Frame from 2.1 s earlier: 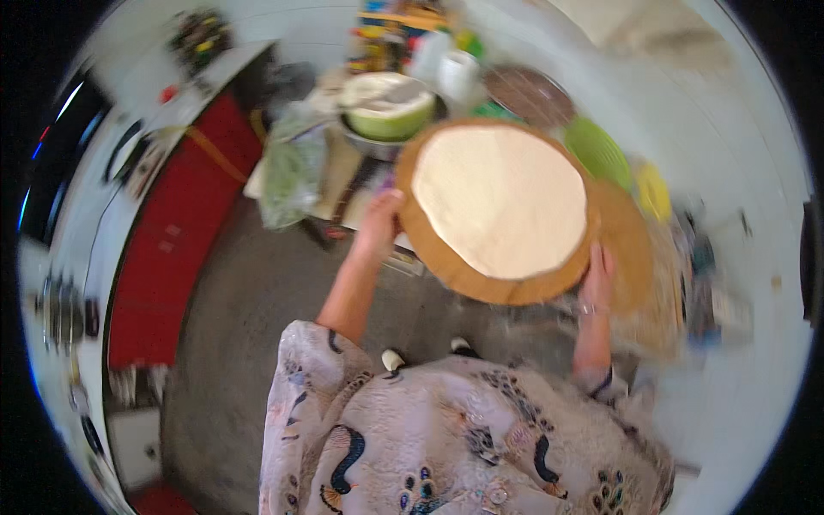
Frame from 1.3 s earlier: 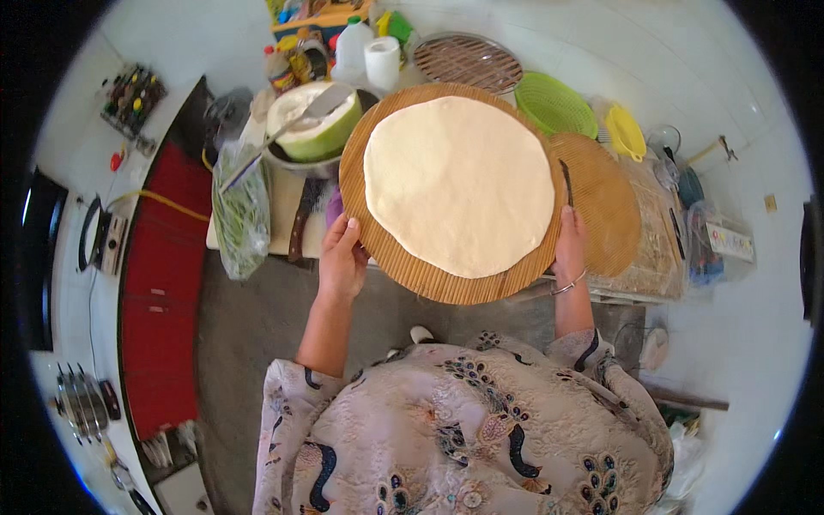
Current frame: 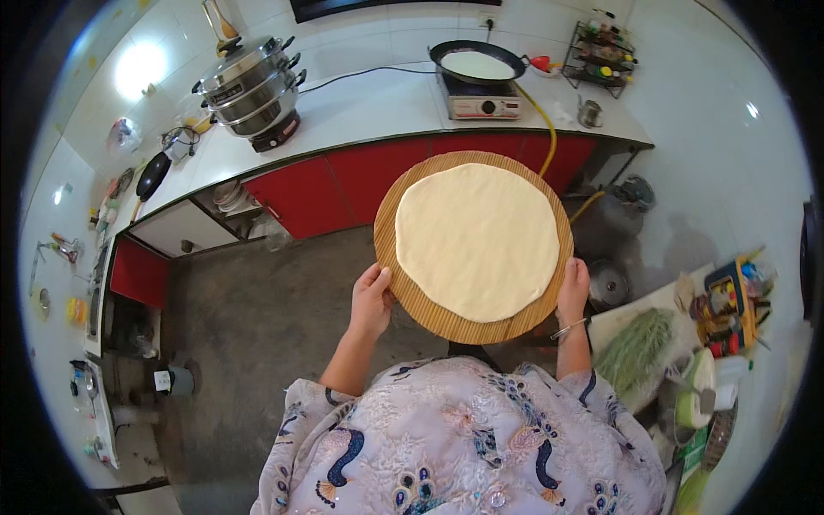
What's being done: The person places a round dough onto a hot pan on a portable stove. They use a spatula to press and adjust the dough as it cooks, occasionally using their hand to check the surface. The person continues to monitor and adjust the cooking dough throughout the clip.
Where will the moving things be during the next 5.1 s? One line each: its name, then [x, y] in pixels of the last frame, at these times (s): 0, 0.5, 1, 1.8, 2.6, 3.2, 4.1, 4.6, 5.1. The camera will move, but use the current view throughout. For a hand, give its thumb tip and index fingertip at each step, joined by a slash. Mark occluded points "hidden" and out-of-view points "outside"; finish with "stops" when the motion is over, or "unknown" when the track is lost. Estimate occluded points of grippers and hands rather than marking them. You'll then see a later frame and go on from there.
round bamboo board with rolled dough: [474, 247] [412, 199] [406, 194] [412, 187] [406, 164] stops
left hand: [386, 267]/[395, 262] [353, 240]/[357, 236] [352, 218]/[357, 215] [364, 218]/[367, 221] [366, 218]/[368, 214] [262, 189]/[268, 188] [191, 219]/[196, 215] [193, 221]/[198, 219] [200, 221]/[204, 219]
right hand: [572, 257]/[564, 263] [488, 181]/[485, 187] [471, 183]/[475, 190] [473, 185]/[481, 187] [437, 171]/[438, 180] [354, 177]/[357, 178] [297, 188]/[294, 195] [306, 182]/[301, 191] [301, 184]/[301, 193]

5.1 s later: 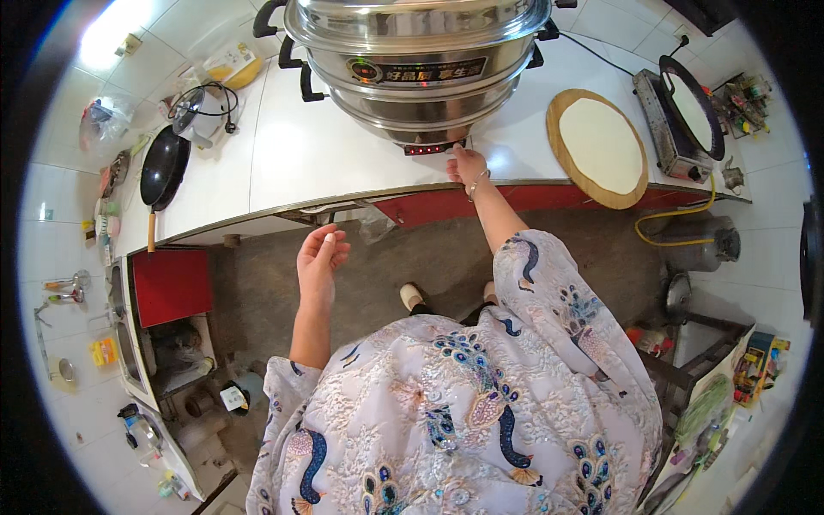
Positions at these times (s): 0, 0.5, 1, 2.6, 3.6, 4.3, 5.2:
left hand: [330, 235]/[333, 227] [384, 191]/[387, 184] [509, 181]/[515, 189] [537, 114]/[528, 91] [533, 143]/[521, 119] [613, 152]/[602, 126] [733, 315]/[733, 305]
right hand: [455, 145]/[450, 154] [576, 178]/[567, 179] [610, 195]/[604, 198] [598, 136]/[614, 124] [608, 152]/[618, 134] [715, 291]/[714, 286] [729, 416]/[726, 411]

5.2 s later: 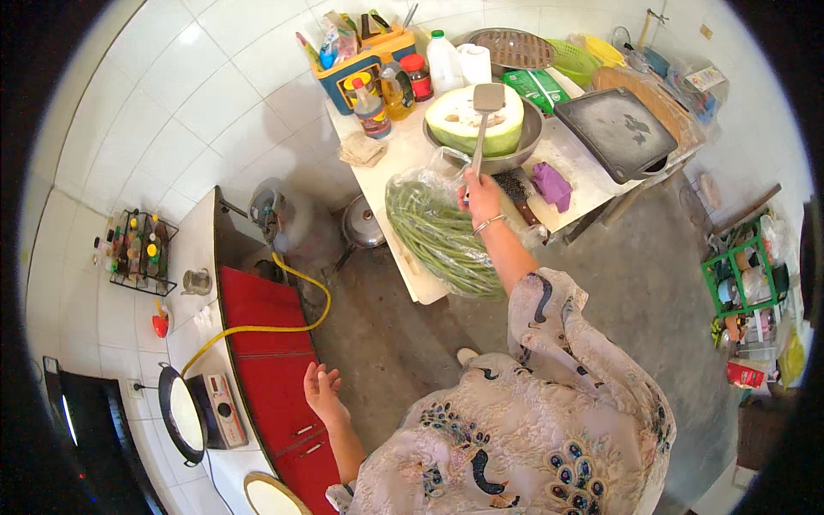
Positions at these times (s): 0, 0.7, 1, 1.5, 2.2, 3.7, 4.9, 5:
long-handled metal spatula: [482, 135] [305, 283] [268, 340] [226, 413] [220, 446] [197, 406] [207, 410] [209, 407]
crumpled white paper tissue: [202, 317] [202, 317] [202, 317] [202, 317] [202, 317] [213, 339] [193, 323] [201, 329]
left hand: [321, 372]/[313, 362] [366, 316]/[370, 300] [350, 347]/[349, 333] [302, 405]/[299, 391] [317, 449]/[312, 433] [272, 417]/[277, 411] [284, 418]/[283, 417] [284, 419]/[283, 417]
right hand: [469, 169]/[465, 179] [374, 326]/[374, 314] [354, 363]/[347, 346] [334, 374]/[332, 372] [280, 349]/[283, 353] [216, 323]/[218, 318] [194, 298]/[196, 303] [205, 320]/[207, 324]

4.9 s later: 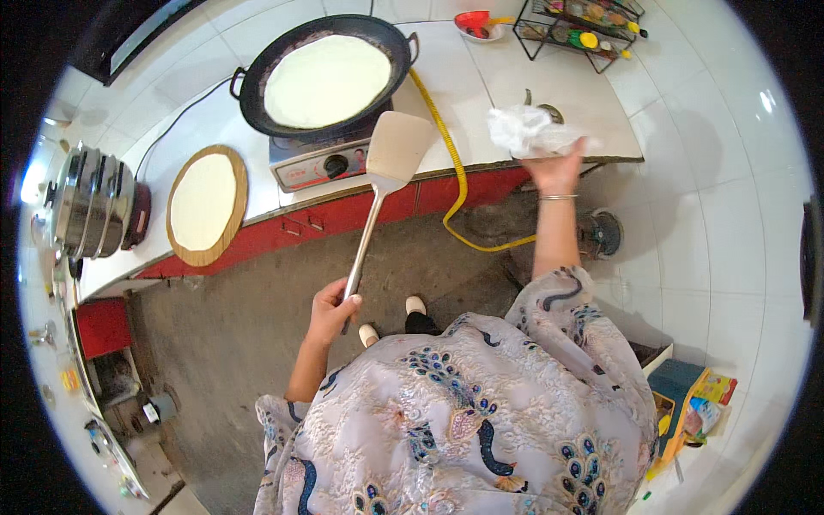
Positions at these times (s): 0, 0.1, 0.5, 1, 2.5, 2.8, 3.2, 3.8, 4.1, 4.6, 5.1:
long-handled metal spatula: [373, 215] [375, 216] [382, 211] [373, 222] [400, 230] [396, 231] [389, 238] [395, 231] [385, 211] [409, 180] [414, 175]
crumpled white paper tissue: [528, 130] [515, 146] [499, 137] [496, 175] [515, 181] [502, 162] [433, 187] [532, 163] [525, 162] [433, 233] [409, 245]
left hand: [361, 297]/[361, 284] [360, 297]/[361, 284] [358, 299]/[359, 285] [361, 303]/[360, 294] [352, 283]/[342, 274] [347, 284]/[340, 275] [347, 286]/[340, 274] [348, 287]/[341, 278] [354, 286]/[349, 276] [398, 255]/[386, 245] [400, 255]/[394, 242]
right hand: [561, 134]/[548, 125] [521, 137]/[511, 132] [498, 127]/[502, 129] [498, 160]/[494, 155] [526, 181]/[528, 169] [509, 162]/[511, 150] [438, 191]/[434, 191] [531, 164]/[531, 151] [545, 168]/[534, 155] [439, 228]/[445, 225] [420, 236]/[419, 237]

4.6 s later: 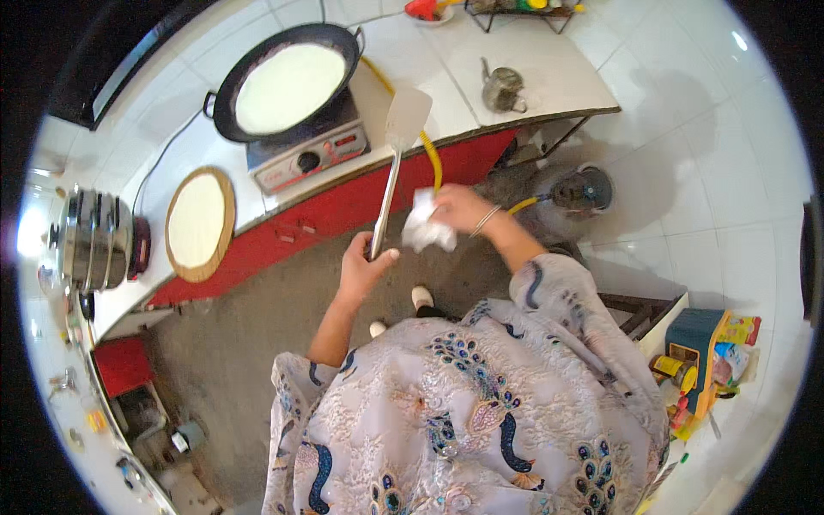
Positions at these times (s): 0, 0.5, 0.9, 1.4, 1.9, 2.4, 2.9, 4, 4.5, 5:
long-handled metal spatula: [393, 174] [396, 168] [358, 192] [330, 209] [315, 143] [274, 118] [307, 66] [350, 13] stops
crumpled white paper tissue: [427, 223] [405, 239] [473, 118] [467, 106] stops
black stove knob: [308, 161] [308, 161] [308, 161] [308, 161] [308, 161] [308, 161] [313, 190] [302, 188] [295, 188] [286, 189]
left hand: [395, 251]/[382, 243] [397, 250]/[389, 239] [368, 270]/[365, 267] [348, 272]/[356, 259] [377, 212]/[374, 196] [338, 200]/[352, 195] [312, 195]/[328, 201] [311, 200]/[326, 202] stops
right hand: [433, 216]/[438, 213] [414, 228]/[413, 229] [494, 117]/[487, 123] [424, 231]/[421, 233] [390, 275]/[391, 223] [384, 169]/[366, 155] [405, 74]/[404, 56] outside outside outside

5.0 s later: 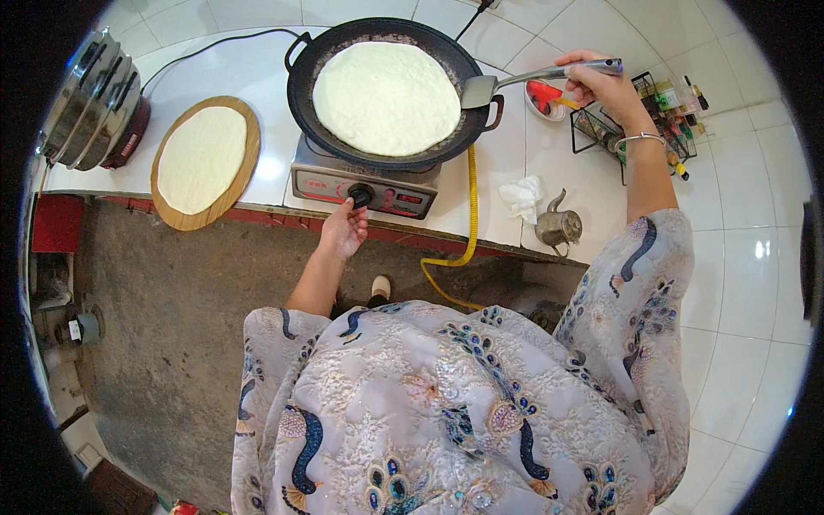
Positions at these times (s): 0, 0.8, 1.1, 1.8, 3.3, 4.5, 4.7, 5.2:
long-handled metal spatula: [530, 76] [526, 82] [521, 93] [453, 141] [475, 152] [493, 68] [456, 44] outside
round puffy white flatbread: [386, 98] [386, 98] [387, 99] [368, 91] [386, 96] [400, 86] [375, 84] [370, 72]
left hand: [348, 199]/[362, 209] [349, 199]/[364, 207] [349, 198]/[363, 209] [331, 199]/[347, 210] [264, 167]/[276, 166] [237, 167]/[247, 166] [214, 181]/[224, 177] [215, 179]/[225, 175]
right hand: [571, 69]/[560, 65] [573, 60]/[562, 62] [570, 68]/[557, 70] [524, 144]/[513, 137] [523, 149]/[522, 152] [546, 81]/[534, 82] [515, 44]/[501, 47] [556, 22]/[542, 8]

